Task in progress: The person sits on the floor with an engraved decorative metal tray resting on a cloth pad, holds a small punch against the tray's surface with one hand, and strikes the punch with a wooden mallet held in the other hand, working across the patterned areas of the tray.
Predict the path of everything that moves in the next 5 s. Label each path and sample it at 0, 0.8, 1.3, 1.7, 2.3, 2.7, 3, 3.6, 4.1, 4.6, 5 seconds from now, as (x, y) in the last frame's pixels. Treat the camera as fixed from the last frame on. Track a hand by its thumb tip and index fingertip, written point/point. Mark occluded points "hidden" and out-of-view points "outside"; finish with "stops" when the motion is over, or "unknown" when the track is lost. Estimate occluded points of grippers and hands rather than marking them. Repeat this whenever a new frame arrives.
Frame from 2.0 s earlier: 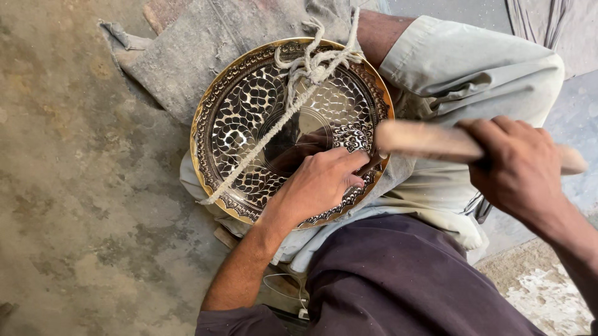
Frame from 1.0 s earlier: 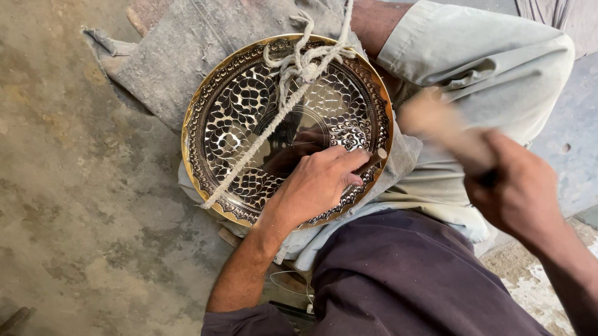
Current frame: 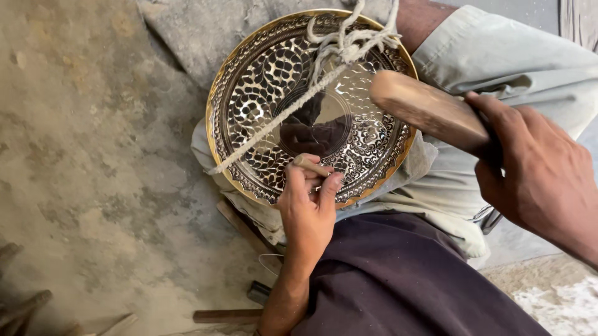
wooden mallet stick: (462, 128) (393, 99) (385, 104) (383, 103) (393, 112) (397, 113) (399, 119) (379, 117) (423, 90) (406, 103) (399, 109)
left hand: (338, 172)/(321, 160) (340, 169)/(320, 169) (341, 170)/(322, 168) (339, 169)/(321, 168) (340, 170)/(319, 163) (341, 170)/(322, 169) (341, 171)/(321, 166) (337, 171)/(319, 177) (340, 171)/(324, 164) (339, 173)/(322, 166) (341, 173)/(322, 169)
right hand: (484, 159)/(477, 99) (388, 109)/(364, 84) (379, 101)/(366, 81) (393, 117)/(374, 83) (396, 113)/(383, 92) (397, 113)/(378, 88) (413, 121)/(390, 93) (373, 121)/(364, 94) (447, 86)/(412, 65) (429, 101)/(389, 71) (422, 104)/(381, 78)

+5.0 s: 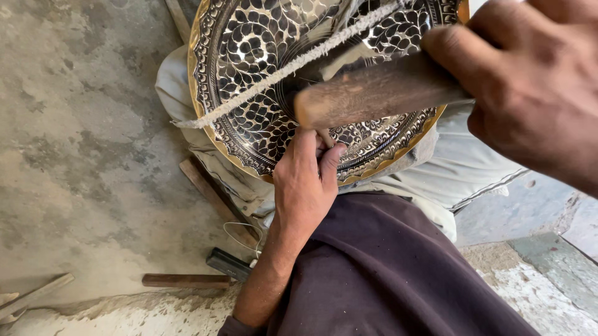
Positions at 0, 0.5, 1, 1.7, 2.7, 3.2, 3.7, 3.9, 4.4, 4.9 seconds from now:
wooden mallet stick: (444, 77) (442, 52) (436, 73) (441, 85) (426, 76) (405, 84) (542, 126) (531, 145) (520, 136) (516, 102)
small engraving punch: (326, 137) (325, 132) (326, 133) (327, 130) (315, 142) (311, 136) (217, 183) (230, 183) (296, 147) (332, 110)
left hand: (344, 145)/(324, 138) (343, 146)/(325, 136) (343, 145)/(326, 138) (343, 145)/(326, 132) (335, 143)/(316, 143) (336, 143)/(316, 142) (249, 182)/(221, 174) (260, 184)/(233, 173) (318, 158)/(302, 129) (347, 119)/(335, 99)
right hand: (471, 75)/(436, 30) (471, 74)/(448, 24) (482, 84)/(445, 39) (482, 91)/(462, 50) (431, 74)/(410, 37) (433, 83)/(399, 14) (501, 132)/(531, 126) (495, 144)/(508, 140) (486, 140)/(510, 128) (501, 136)/(542, 71)

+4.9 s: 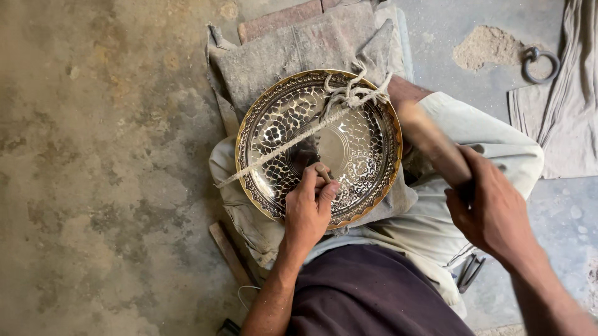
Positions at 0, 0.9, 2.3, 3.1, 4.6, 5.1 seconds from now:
wooden mallet stick: (455, 168) (409, 134) (407, 147) (409, 155) (411, 149) (409, 146)
small engraving punch: (325, 176) (326, 180) (331, 183) (332, 181) (322, 189) (326, 181)
right hand: (453, 193)/(464, 148) (431, 150)/(403, 116) (437, 161)/(409, 129) (436, 168)/(411, 131) (442, 151)/(410, 123) (441, 150)/(412, 123)

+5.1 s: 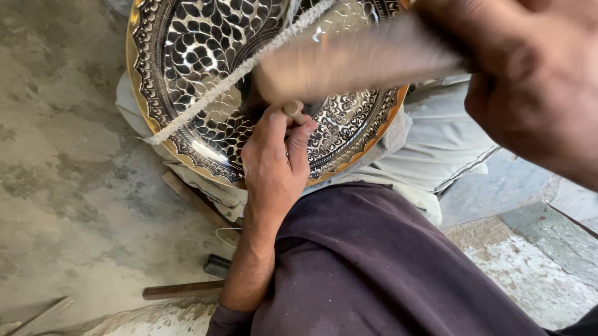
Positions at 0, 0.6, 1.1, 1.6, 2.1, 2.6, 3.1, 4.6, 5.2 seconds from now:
wooden mallet stick: (425, 51) (420, 65) (435, 62) (441, 84) (447, 152) (438, 152) (443, 139) (442, 168) (470, 102)
small engraving punch: (296, 114) (298, 120) (300, 111) (310, 105) (315, 93) (353, 102) (357, 103) (355, 109) (325, 100)
left hand: (312, 121)/(300, 107) (311, 118)/(302, 102) (311, 119)/(304, 107) (317, 117)/(307, 95) (327, 115)/(319, 75) (341, 126)/(359, 91) (334, 119)/(355, 96) (335, 123)/(359, 102) (346, 118)/(327, 111)
right hand: (474, 56)/(439, 7) (475, 71)/(444, 19) (461, 70)/(440, 28) (470, 102)/(460, 50) (419, 176)/(447, 149) (427, 169)/(459, 122) (432, 168)/(461, 119) (438, 188)/(457, 139) (505, 115)/(503, 82)

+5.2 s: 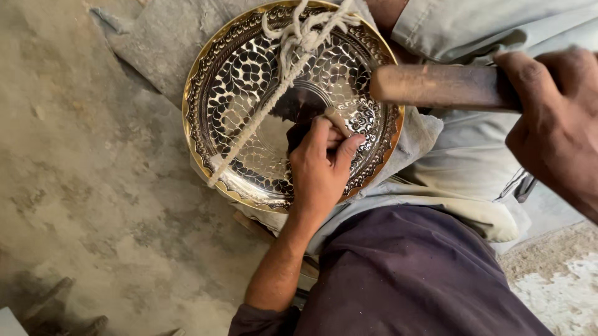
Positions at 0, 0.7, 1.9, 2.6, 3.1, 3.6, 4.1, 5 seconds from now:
wooden mallet stick: (486, 89) (440, 54) (525, 100) (521, 81) (476, 119) (482, 107) (471, 141) (483, 124)
small engraving punch: (339, 123) (342, 127) (316, 124) (368, 132) (364, 136) (374, 136) (368, 143) (367, 145)
left hand: (360, 134)/(344, 133) (361, 136)/(345, 129) (335, 140)/(322, 124) (362, 155)/(363, 128) (362, 154)/(366, 129) (360, 154)/(369, 129) (360, 154)/(371, 129) (354, 162)/(361, 138)
right hand: (533, 90)/(512, 60) (478, 56)/(423, 23) (532, 119)/(529, 72) (472, 132)/(480, 94) (476, 132)/(483, 102) (473, 136)/(473, 93) (478, 141)/(481, 133) (482, 151)/(477, 106)

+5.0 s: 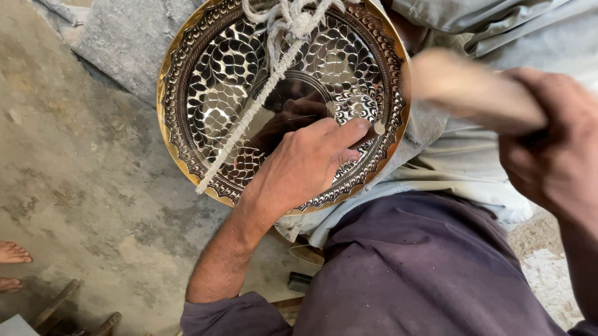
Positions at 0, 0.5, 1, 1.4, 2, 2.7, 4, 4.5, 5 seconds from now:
wooden mallet stick: (505, 103) (478, 124) (494, 139) (501, 142) (474, 152) (499, 143) (550, 119) (554, 143) (554, 115)
small engraving punch: (370, 133) (369, 136) (370, 140) (371, 141) (364, 147) (377, 143) (200, 212) (284, 192) (273, 206)
left hand: (357, 153)/(364, 127) (356, 155)/(366, 130) (357, 159)/(367, 131) (355, 159)/(365, 133) (352, 161)/(368, 135) (354, 160)/(371, 133) (225, 206)/(205, 199) (289, 177)/(278, 173) (293, 202)/(275, 195)
right hand: (501, 134)/(498, 82) (476, 147)/(490, 108) (480, 162)/(483, 116) (474, 161)/(485, 115) (467, 168)/(476, 124) (479, 167)/(493, 123) (515, 129)/(545, 96) (507, 158)/(509, 126) (508, 122)/(521, 99)

